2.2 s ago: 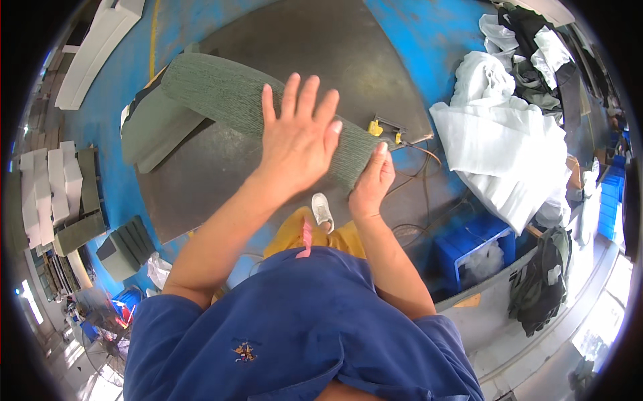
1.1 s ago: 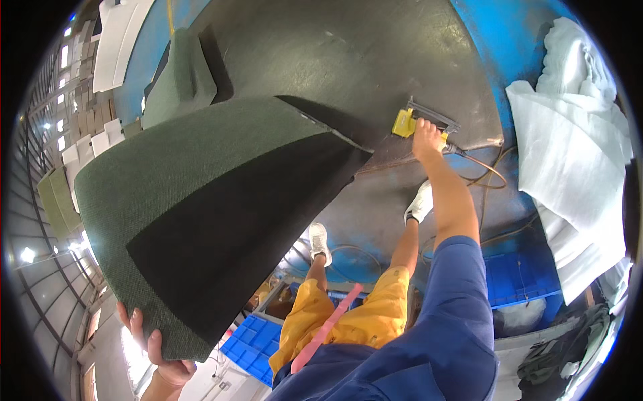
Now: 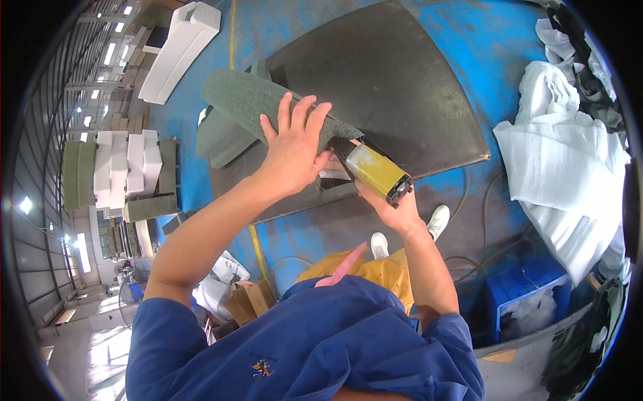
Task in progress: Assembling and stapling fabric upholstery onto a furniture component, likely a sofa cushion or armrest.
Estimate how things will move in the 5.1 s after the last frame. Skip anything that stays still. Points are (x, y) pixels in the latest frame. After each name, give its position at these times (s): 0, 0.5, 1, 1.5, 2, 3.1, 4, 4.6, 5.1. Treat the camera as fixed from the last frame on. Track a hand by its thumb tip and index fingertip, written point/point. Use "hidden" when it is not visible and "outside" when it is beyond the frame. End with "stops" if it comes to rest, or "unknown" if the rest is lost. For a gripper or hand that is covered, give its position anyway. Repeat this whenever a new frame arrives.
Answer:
green upholstered armrest panel: (281, 115) (290, 128) (284, 132) (242, 162) (234, 161) (281, 192) (307, 187) (302, 177) (312, 171)
yellow pneumatic staple gun: (374, 172) (365, 183) (365, 192) (426, 235) (451, 219) (339, 171) (414, 197) (386, 164) (390, 169)
left hand: (323, 154)/(326, 106) (315, 174)/(325, 108) (315, 191)/(332, 114) (308, 234)/(300, 198) (227, 202)/(200, 164) (272, 209)/(270, 198) (300, 173)/(308, 168) (372, 167)/(372, 159) (373, 180)/(376, 175)
right hand: (359, 186)/(360, 170) (353, 198)/(351, 179) (357, 209)/(356, 181) (429, 244)/(441, 239) (452, 230)/(465, 230) (357, 174)/(373, 176) (416, 212)/(433, 209) (379, 172)/(413, 178) (381, 176)/(412, 184)

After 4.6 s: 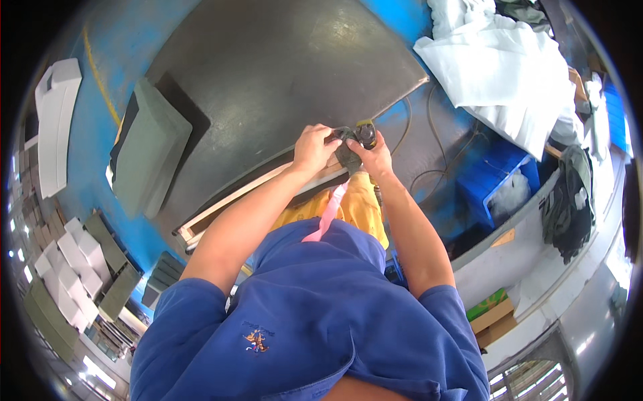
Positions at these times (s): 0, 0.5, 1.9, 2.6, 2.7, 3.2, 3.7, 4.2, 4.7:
green upholstered armrest panel: (269, 185) (275, 173) (273, 177) (272, 176) (273, 176) (274, 178) (280, 182) (301, 174) (307, 173)
yellow pneumatic staple gun: (366, 137) (374, 143) (365, 170) (370, 173) (369, 173) (366, 174) (373, 191) (401, 151) (420, 155)
left hand: (341, 142)/(336, 133) (346, 154)/(347, 148) (347, 155)/(349, 127) (348, 162)/(343, 128) (347, 163)/(342, 131) (346, 166)/(342, 136) (273, 188)/(277, 166) (317, 166)/(315, 161) (326, 160)/(319, 155)
right hand: (348, 143)/(377, 131) (353, 146)/(378, 137) (356, 183)/(367, 160) (359, 185)/(368, 177) (358, 185)/(369, 176) (354, 186)/(366, 166) (363, 200)/(372, 183) (389, 162)/(396, 172) (404, 157)/(409, 155)

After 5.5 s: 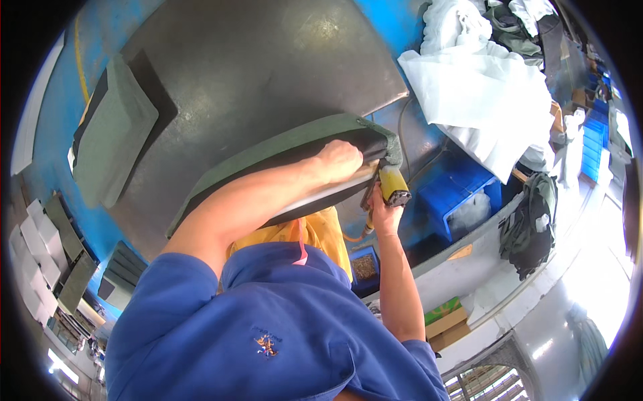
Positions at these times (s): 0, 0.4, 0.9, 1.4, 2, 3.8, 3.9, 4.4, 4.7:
green upholstered armrest panel: (286, 160) (292, 165) (294, 164) (290, 166) (292, 170) (285, 167) (284, 163) (292, 175) (297, 183)
yellow pneumatic staple gun: (392, 185) (393, 185) (388, 175) (376, 182) (377, 167) (338, 184) (356, 203) (355, 195) (348, 182)
left hand: (348, 164)/(345, 160) (353, 177)/(350, 174) (351, 177)/(354, 172) (350, 175)/(344, 172) (293, 176)/(288, 174) (241, 187)/(240, 170) (241, 177)/(239, 161) (251, 190)/(250, 177) (264, 199)/(257, 193)
right hand: (377, 186)/(376, 190) (378, 186)/(377, 190) (371, 184)/(376, 183) (362, 189)/(367, 183) (363, 170)/(365, 170) (328, 196)/(336, 189) (354, 219)/(359, 199) (342, 211)/(350, 201) (335, 191)/(342, 194)

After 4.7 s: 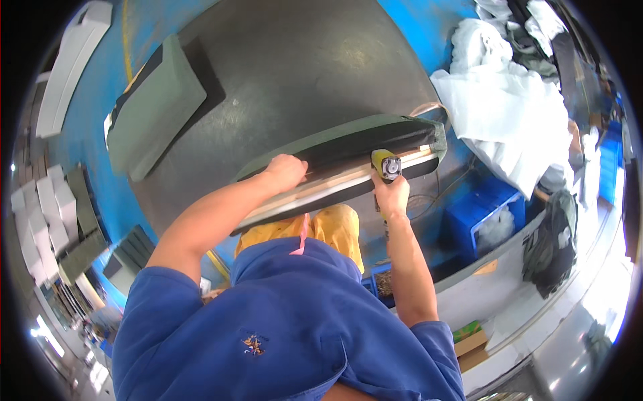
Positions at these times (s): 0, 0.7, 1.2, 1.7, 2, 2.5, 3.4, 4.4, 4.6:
green upholstered armrest panel: (337, 165) (330, 158) (334, 157) (329, 157) (327, 155) (327, 159) (321, 157) (327, 159) (322, 160)
yellow pneumatic staple gun: (386, 166) (384, 175) (378, 167) (354, 179) (334, 187) (344, 179) (322, 183) (294, 198) (296, 190)
left hand: (302, 178)/(295, 172) (300, 182)/(298, 178) (306, 182)/(304, 179) (306, 183)/(305, 181) (308, 184)/(304, 182) (262, 185)/(258, 177) (270, 194)/(268, 192) (253, 192)/(248, 185) (236, 190)/(231, 183)
right hand: (373, 173)/(379, 180) (369, 177)/(373, 176) (363, 177)/(369, 176) (341, 189)/(348, 186) (324, 197)/(331, 185) (329, 185)/(333, 189) (307, 193)/(317, 189) (283, 208)/(293, 195) (287, 203)/(297, 196)

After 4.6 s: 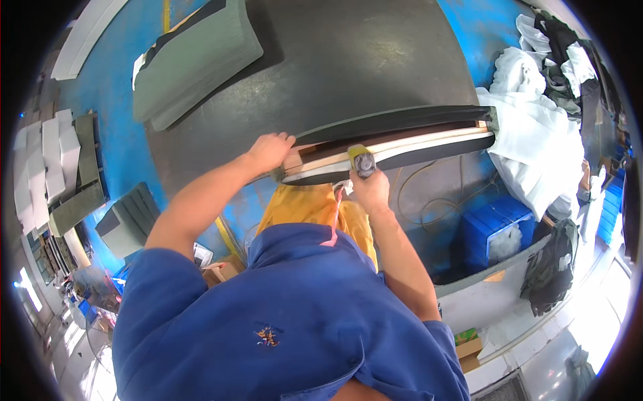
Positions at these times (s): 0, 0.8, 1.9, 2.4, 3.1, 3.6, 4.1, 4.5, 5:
green upholstered armrest panel: (390, 138) (381, 139) (385, 137) (370, 136) (369, 137) (372, 136) (379, 136) stops
yellow pneumatic staple gun: (362, 161) (357, 170) (325, 167) (322, 164) (303, 175) (333, 171) (347, 165) (343, 166) (319, 169)
left hand: (292, 149)/(287, 141) (303, 165)/(302, 161) (283, 169)/(293, 145) (288, 166)/(294, 144) (289, 157)/(296, 145) (290, 155)/(296, 147) (293, 164)/(290, 152) (295, 163)/(292, 164) (299, 172)/(295, 168)
right hand: (352, 172)/(360, 167) (341, 177)/(345, 181) (314, 178)/(323, 170) (311, 176)/(322, 169) (304, 188)/(302, 161) (321, 183)/(331, 172) (336, 175)/(346, 175) (333, 178)/(343, 172) (311, 183)/(320, 166)

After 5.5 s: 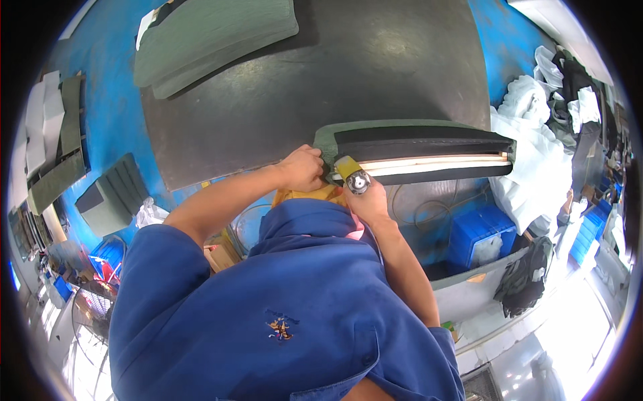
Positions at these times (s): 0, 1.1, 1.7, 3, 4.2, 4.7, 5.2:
green upholstered armrest panel: (417, 150) (425, 155) (429, 158) (376, 115) (378, 143) (365, 157) (361, 155)
yellow pneumatic staple gun: (352, 175) (396, 207) (382, 210) (472, 208) (451, 113) stops
left hand: (319, 182)/(311, 177) (369, 153)/(367, 141) (405, 155)/(410, 155) (378, 135)/(367, 125) (377, 193)/(377, 181) (362, 198)/(351, 188) (333, 202)/(325, 196)
right hand: (346, 187)/(351, 166) (384, 199)/(386, 202) (372, 206)/(375, 208) (463, 211)/(465, 209) (438, 152)/(445, 140) (389, 183)/(396, 178) (384, 195)/(389, 187)

